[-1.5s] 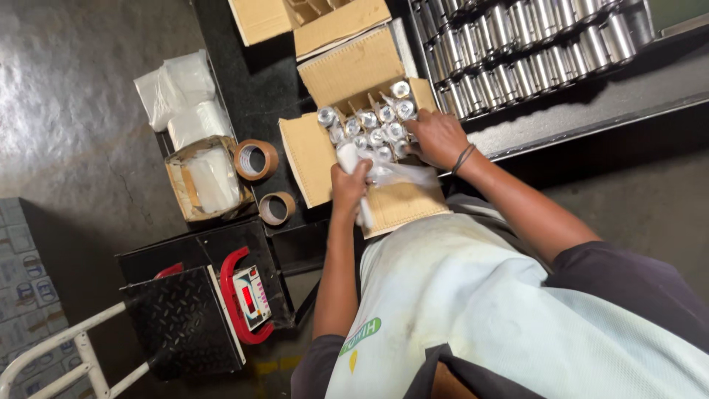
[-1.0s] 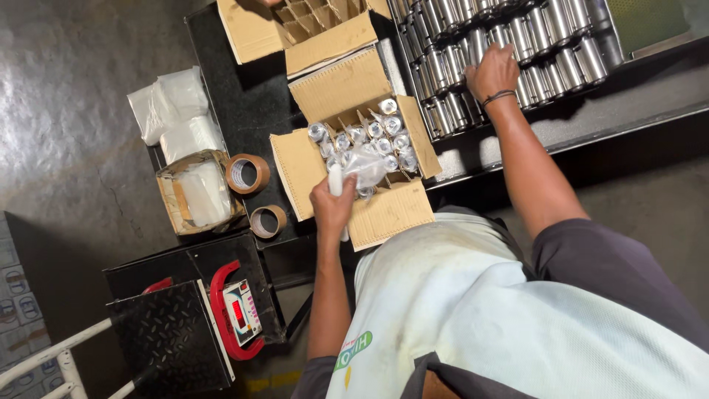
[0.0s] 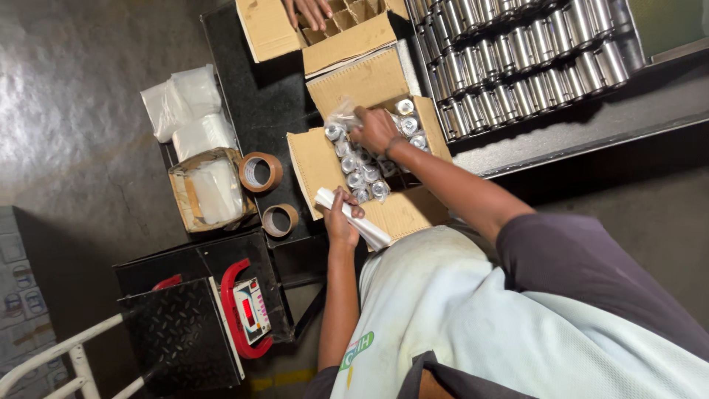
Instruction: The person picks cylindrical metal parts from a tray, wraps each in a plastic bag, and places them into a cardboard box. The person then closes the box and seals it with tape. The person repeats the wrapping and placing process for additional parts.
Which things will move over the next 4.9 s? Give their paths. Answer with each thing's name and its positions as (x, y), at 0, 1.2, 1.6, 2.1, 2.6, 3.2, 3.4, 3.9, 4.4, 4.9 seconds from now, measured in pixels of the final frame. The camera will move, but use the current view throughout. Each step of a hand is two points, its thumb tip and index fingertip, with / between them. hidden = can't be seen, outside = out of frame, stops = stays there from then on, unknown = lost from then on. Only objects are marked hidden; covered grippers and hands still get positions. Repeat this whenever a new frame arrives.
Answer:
folded bundle of white plastic bags: (352, 218) (346, 223) (347, 225) (348, 224) (345, 225) (356, 211) (376, 201) (384, 183) (373, 168) (375, 198)
clear plastic bag: (342, 114) (339, 121) (348, 125) (343, 126) (341, 127) (352, 125) stops
shiny metal cylinder: hidden hidden hidden hidden hidden hidden hidden hidden (435, 89) (407, 179)
clear plastic bag: hidden hidden hidden hidden hidden hidden hidden (414, 176) (407, 153) (402, 179)
left hand: (338, 190)/(343, 198) (330, 195)/(335, 203) (331, 196)/(335, 205) (334, 195)/(338, 202) (333, 198)/(335, 203) (354, 186)/(355, 180) (356, 182)/(362, 173) (402, 173)/(394, 167) (388, 156)/(383, 162) (367, 169)/(371, 168)
right hand: (356, 128)/(356, 115) (346, 133)/(347, 115) (351, 143)/(343, 126) (350, 135)/(349, 115) (336, 141)/(347, 122) (349, 142)/(356, 126) (374, 177)/(375, 172) (417, 175)/(410, 143) (441, 95)/(448, 112) (409, 174)/(403, 169)

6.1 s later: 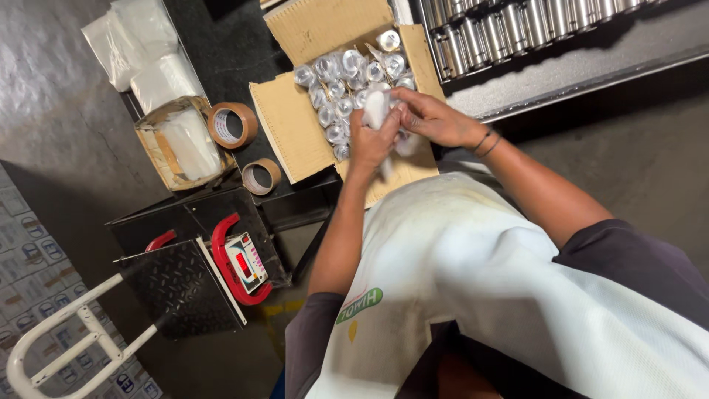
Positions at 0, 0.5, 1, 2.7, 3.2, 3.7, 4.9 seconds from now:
folded bundle of white plastic bags: (377, 117) (363, 132) (365, 123) (348, 172) (343, 174) (335, 173) (344, 125)
clear plastic bag: (403, 130) (399, 99) (392, 95) hidden hidden hidden (367, 48)
shiny metal cylinder: hidden hidden (470, 28) hidden hidden hidden (367, 48)
left hand: (396, 112)/(399, 111) (376, 130)/(363, 129) (377, 110)/(374, 116) (336, 141)/(339, 147) (338, 150)/(341, 148) (333, 153)/(335, 140) (359, 114)/(355, 121)
right hand: (396, 124)/(386, 101) (424, 106)/(428, 59) (474, 13)/(467, 24) unknown

